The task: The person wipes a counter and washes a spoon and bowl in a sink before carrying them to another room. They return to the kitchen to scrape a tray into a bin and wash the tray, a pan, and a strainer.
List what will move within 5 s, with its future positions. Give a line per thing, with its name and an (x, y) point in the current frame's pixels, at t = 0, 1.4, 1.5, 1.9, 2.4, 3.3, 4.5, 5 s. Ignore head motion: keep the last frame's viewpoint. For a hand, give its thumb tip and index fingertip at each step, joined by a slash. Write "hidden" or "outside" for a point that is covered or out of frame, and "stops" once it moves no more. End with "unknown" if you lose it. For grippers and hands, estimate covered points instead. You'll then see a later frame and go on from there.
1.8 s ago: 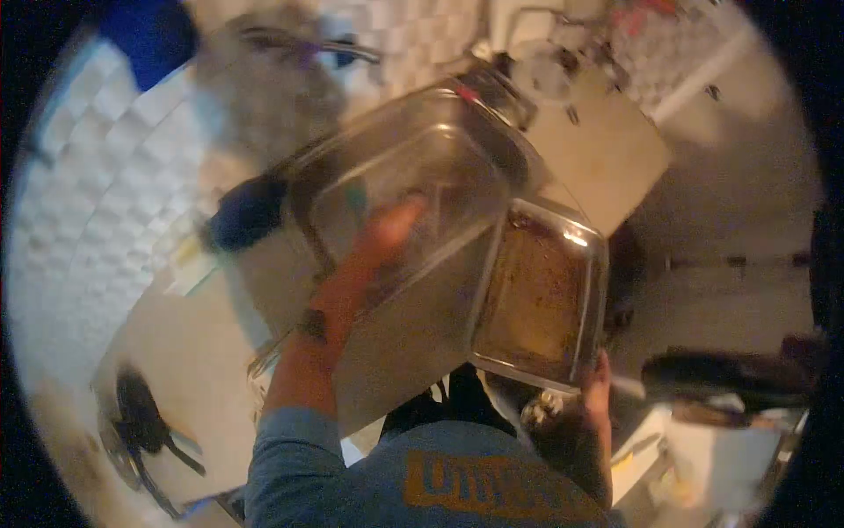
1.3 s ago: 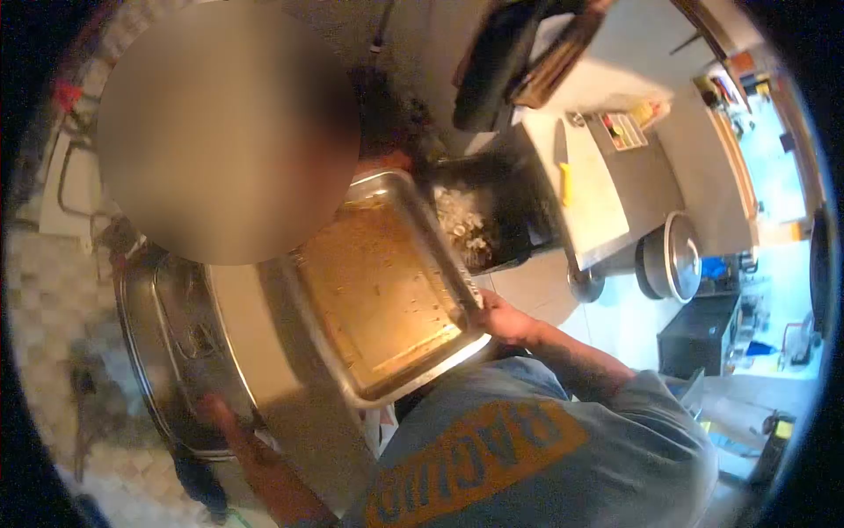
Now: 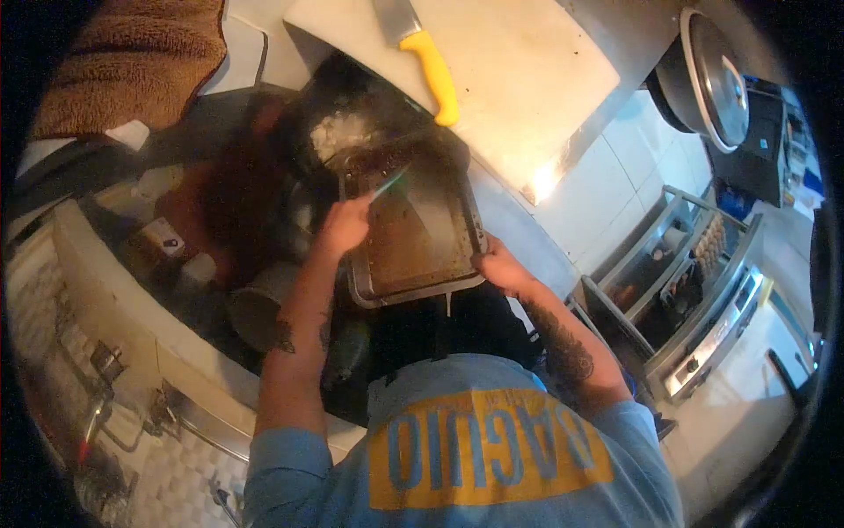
metal baking tray: (411, 222) (401, 205) (406, 205) (393, 210) (397, 231) (418, 231) (421, 224) (420, 221)
teal silicone spatula: (385, 186) (406, 259) (413, 252) (390, 261) (415, 207) (396, 187) (391, 181) (393, 178)
left hand: (362, 223)/(375, 197) (380, 268)/(406, 255) (390, 260)/(413, 247) (362, 271)/(395, 253) (395, 222)/(407, 210) (383, 210)/(391, 191) (387, 202)/(398, 187) (386, 199)/(390, 185)
right hand: (473, 256)/(462, 234) (450, 240)/(458, 215) (454, 245)/(461, 217) (447, 264)/(450, 221) (446, 282)/(448, 242) (460, 285)/(469, 241) (459, 283)/(471, 243) (454, 281)/(469, 241)

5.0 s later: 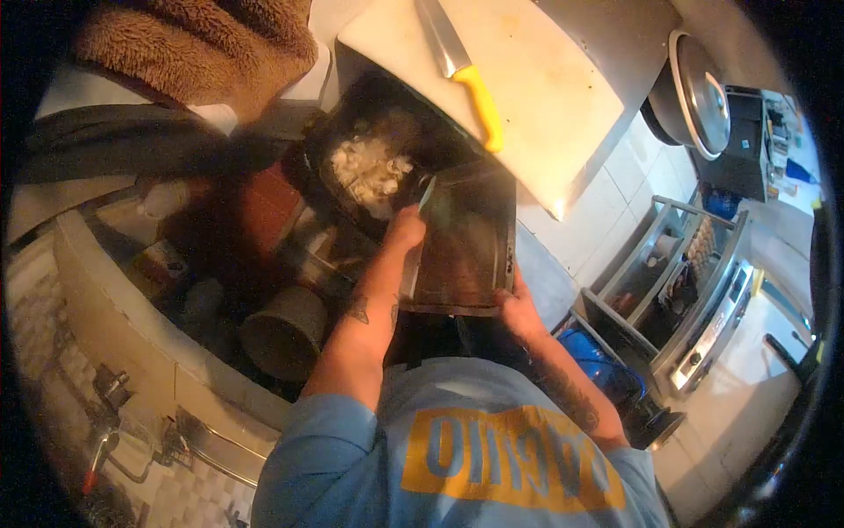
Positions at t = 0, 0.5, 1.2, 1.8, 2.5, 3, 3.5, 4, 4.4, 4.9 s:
metal baking tray: (460, 239) (465, 245) (464, 257) (463, 253) (497, 283) (453, 279) (440, 308) (436, 295) (429, 297) (436, 275)
teal silicone spatula: (423, 201) (438, 241) (419, 220) (419, 228) (441, 246) (469, 279) (449, 249) (446, 257) (445, 245) (385, 240)
left hand: (418, 220)/(420, 207) (424, 256)/(426, 248) (404, 236)/(403, 233) (398, 256)/(414, 238) (432, 262)/(441, 244) (445, 293)/(457, 271) (432, 274)/(442, 253) (427, 275)/(441, 263) (429, 259)/(442, 244) (383, 245)/(391, 239)
right hand: (495, 291)/(504, 255) (499, 290)/(504, 252) (499, 296)/(503, 259) (501, 292)/(506, 248) (525, 311)/(522, 276) (502, 298)/(491, 265) (497, 317)/(481, 279) (502, 310)/(491, 272) (499, 312)/(488, 277) (503, 304)/(502, 263)

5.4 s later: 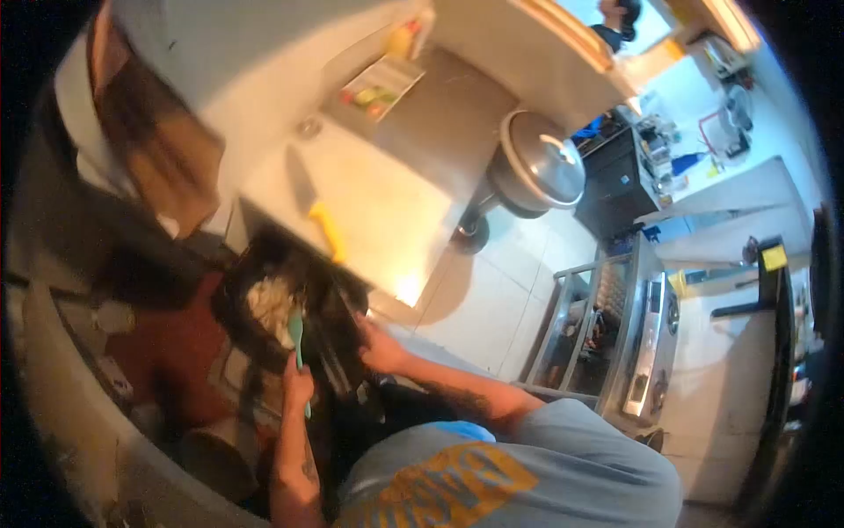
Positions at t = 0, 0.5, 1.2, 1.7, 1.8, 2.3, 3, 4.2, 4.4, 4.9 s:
metal baking tray: (346, 356) (323, 443) outside hidden hidden hidden hidden hidden hidden hidden
teal silicone spatula: (298, 348) (311, 446) outside outside outside hidden hidden outside stops
left hand: (307, 372)/(301, 360) (324, 456)/(304, 456) outside outside outside unknown
right hand: (364, 350)/(361, 312) (406, 385)/(382, 360) outside unknown

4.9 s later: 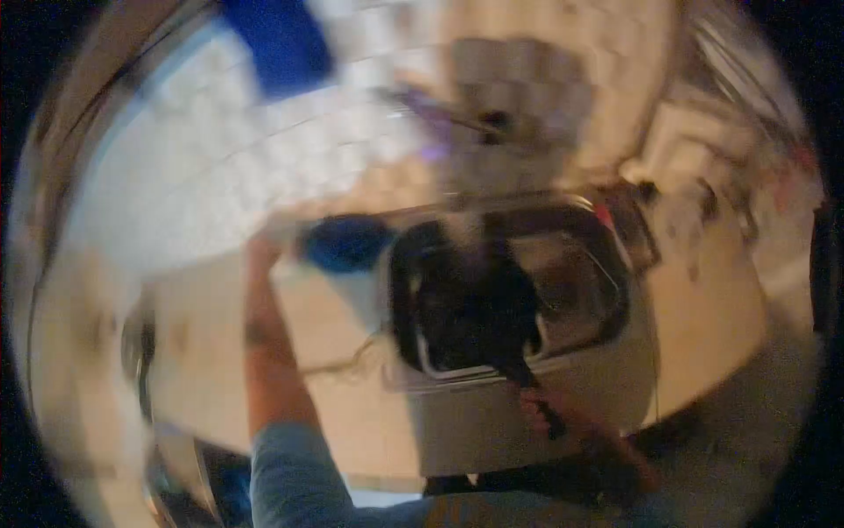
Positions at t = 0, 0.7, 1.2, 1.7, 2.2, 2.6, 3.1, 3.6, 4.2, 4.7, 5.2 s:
teal silicone spatula: (452, 310) (452, 310) (452, 310) (452, 310) (452, 310) (452, 310) (452, 310) (452, 310) (452, 310) (489, 295) (443, 302)
black four-cup frying pan: (475, 306) (533, 295) (485, 313) (489, 319) (492, 325) (488, 313) (375, 360) (356, 338) (308, 361) stops
yellow sponge: (302, 253) (366, 260) (516, 302) (507, 266) (461, 269) (504, 351) (461, 302) (287, 374) (186, 323) (272, 292) (402, 251)
beige rag: (340, 362) (340, 362) (340, 362) (340, 362) (340, 362) (340, 362) (340, 362) (307, 403) (233, 336) stops
left hand: (279, 246)/(273, 243) (362, 276)/(362, 259) (515, 323)/(524, 312) (511, 276)/(507, 259) (474, 272)/(471, 262) (495, 360)/(499, 344) (458, 311)/(459, 300) (285, 375)/(273, 359) (198, 310)/(194, 300) (299, 252)/(293, 255) (410, 268)/(406, 252)
right hand: (524, 395)/(516, 398) (521, 438)/(533, 419) (478, 429)/(495, 413) (487, 459)/(507, 437) (470, 469)/(494, 441) (482, 443)/(502, 421) (411, 483)/(423, 476) (396, 466)/(403, 452) (390, 384)/(407, 385) (477, 286)/(478, 279) (424, 298)/(417, 297)

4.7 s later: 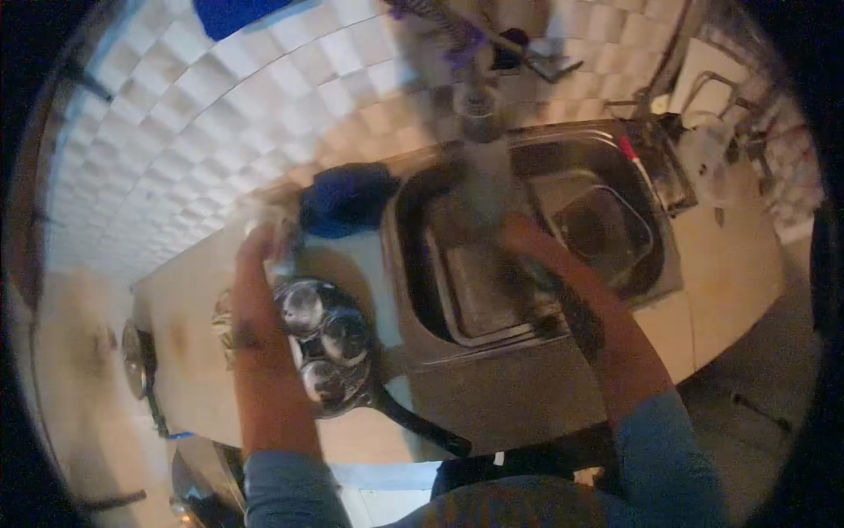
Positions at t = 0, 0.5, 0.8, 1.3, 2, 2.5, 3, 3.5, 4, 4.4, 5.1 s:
metal baking tray: (491, 275) (491, 275) (491, 275) (491, 275) (530, 261) (560, 251) (603, 244) (551, 297) (589, 228) (597, 221) (618, 238)
teal silicone spatula: (512, 244) (469, 263) (480, 272) (478, 279) (309, 371) stops
yellow sponge: (260, 276) (417, 201) (409, 219) (392, 287) (376, 362) (264, 239) (297, 189) hidden hidden hidden hidden
left hand: (288, 222)/(282, 227) (429, 222)/(420, 202) (403, 217)/(419, 217) (407, 251)/(435, 246) (380, 362)/(370, 334) (269, 237)/(262, 227) (297, 225)/(306, 205) (536, 211)/(524, 198) (611, 243)/(601, 220) (588, 224)/(578, 203) (538, 249)/(534, 232)
right hand: (498, 235)/(498, 226) (450, 257)/(439, 256) (489, 284)/(477, 288) (552, 286)/(545, 299) (522, 253)/(506, 240) (645, 204)/(640, 176) (699, 274)/(702, 248) (641, 294)/(641, 264) (651, 221)/(642, 205) (662, 221)/(655, 201) (678, 265)/(673, 236)

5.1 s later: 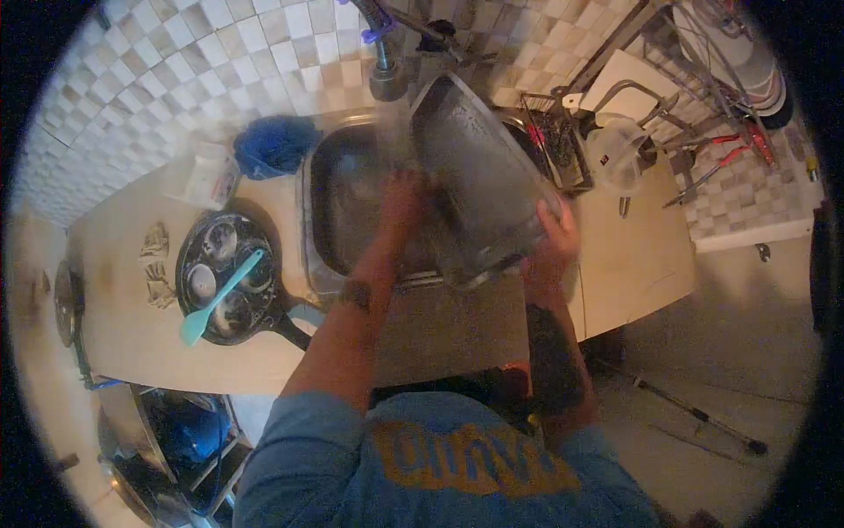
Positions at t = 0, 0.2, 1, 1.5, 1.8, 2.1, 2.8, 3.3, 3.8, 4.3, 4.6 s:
metal baking tray: (485, 182) (482, 191) (478, 204) (462, 215) (455, 217) (455, 223) (451, 207) (444, 216) (473, 216) (445, 202) (421, 195)
yellow sponge: hidden hidden hidden hidden hidden (435, 114) (422, 284) (394, 236) (357, 171) (202, 168) (200, 173)
left hand: (430, 201)/(429, 187) (426, 195)/(422, 179) (467, 126)/(457, 115) (402, 129)/(394, 122) (488, 145)/(485, 122) (468, 134)/(463, 124) (417, 294)/(430, 270) (395, 229)/(406, 206) (376, 201)/(378, 184) (214, 162)/(205, 162) (198, 142)/(207, 141)
right hand: (541, 210)/(541, 189) (536, 213)/(537, 196) (535, 254)/(540, 214) (524, 262)/(529, 225) (519, 244)/(519, 207) (517, 236)/(514, 203) (517, 224)/(510, 211) (540, 197)/(537, 184) (627, 210)/(599, 200) (572, 215)/(552, 202) (536, 169)/(522, 176)

